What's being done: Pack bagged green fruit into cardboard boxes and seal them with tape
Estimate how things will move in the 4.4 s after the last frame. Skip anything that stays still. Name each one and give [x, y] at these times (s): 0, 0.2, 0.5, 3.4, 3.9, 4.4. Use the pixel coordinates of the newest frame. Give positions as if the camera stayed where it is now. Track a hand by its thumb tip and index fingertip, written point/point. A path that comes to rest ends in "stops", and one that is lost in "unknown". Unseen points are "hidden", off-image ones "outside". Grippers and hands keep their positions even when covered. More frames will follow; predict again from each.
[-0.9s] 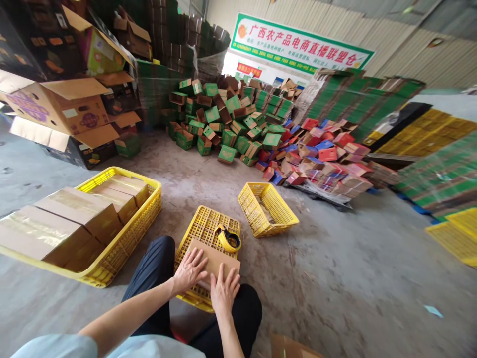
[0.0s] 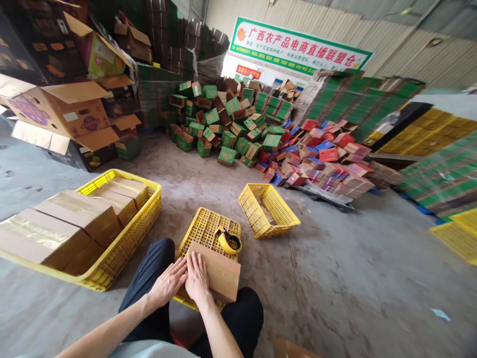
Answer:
left hand: [184, 276]/[190, 262] [187, 275]/[192, 261] [194, 272]/[196, 258] [212, 267]/[214, 248] [209, 282]/[216, 261] [205, 273]/[212, 256]
right hand: [189, 271]/[189, 254] [192, 269]/[190, 253] [214, 278]/[219, 265] unknown

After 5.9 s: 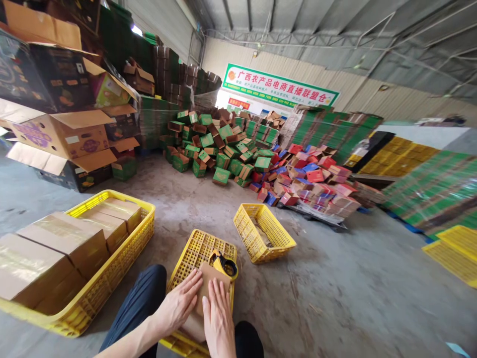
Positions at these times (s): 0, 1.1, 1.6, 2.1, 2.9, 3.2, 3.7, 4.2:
left hand: [196, 296]/[205, 278] [198, 315]/[208, 291] [192, 311]/[200, 292] [193, 307]/[202, 290] [194, 311]/[201, 293] [197, 317]/[199, 297] [211, 335]/[216, 294] [210, 338]/[217, 302]
right hand: [206, 300]/[211, 280] [206, 322]/[216, 300] [187, 319]/[201, 294] [187, 294]/[194, 276] [192, 300]/[200, 280] [212, 306]/[223, 286] [208, 343]/[218, 316] [215, 336]/[218, 312]

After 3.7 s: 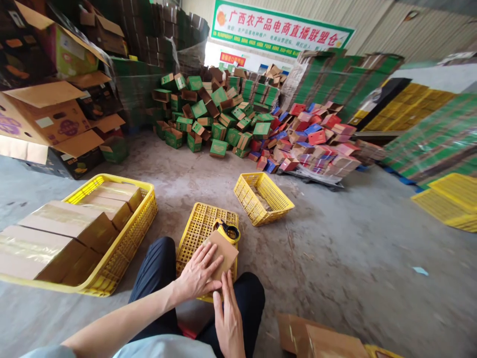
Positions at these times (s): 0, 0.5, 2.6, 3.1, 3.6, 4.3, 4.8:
small brown cardboard box: [217, 261] [217, 260] [220, 257] [210, 257] [205, 258] [208, 266] [206, 266]
left hand: [221, 288]/[223, 256] [220, 290]/[224, 262] [207, 256]/[197, 239] [190, 248]/[187, 240] [187, 255]/[179, 243] [188, 263]/[184, 247] [206, 281]/[205, 258]
right hand: [218, 293]/[225, 273] [224, 288]/[226, 270] [217, 257]/[227, 244] [188, 262]/[188, 251] [221, 261]/[226, 257] [222, 277]/[233, 270] [212, 272]/[218, 260]

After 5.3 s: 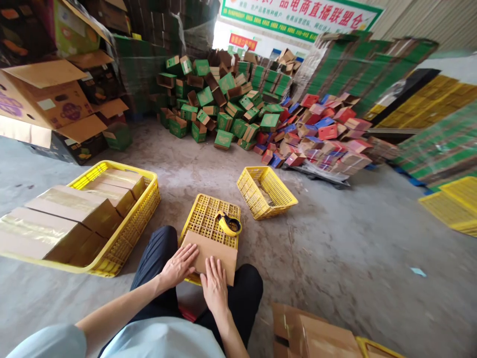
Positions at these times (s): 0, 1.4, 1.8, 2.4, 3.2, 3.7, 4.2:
left hand: [194, 267]/[199, 251] [190, 250]/[188, 235] [195, 256]/[191, 238] [189, 266]/[188, 248] [192, 241]/[186, 233] unknown
right hand: [204, 273]/[205, 258] [232, 263]/[233, 260] [230, 268]/[234, 260] [226, 272]/[232, 263] [229, 257]/[229, 260] [233, 260]/[232, 256] [225, 265]/[232, 252]

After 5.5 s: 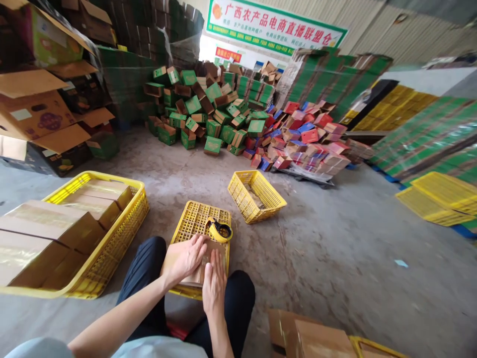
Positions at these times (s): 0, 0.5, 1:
small brown cardboard box: [193, 265] [194, 266] [207, 264]
left hand: [204, 248]/[212, 244] [203, 247]/[212, 244] [205, 247]/[204, 235]

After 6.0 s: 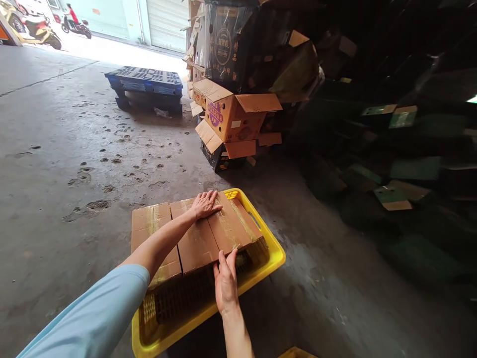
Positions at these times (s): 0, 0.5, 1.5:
left hand: [220, 207]/[216, 193] [215, 211]/[207, 197] unknown

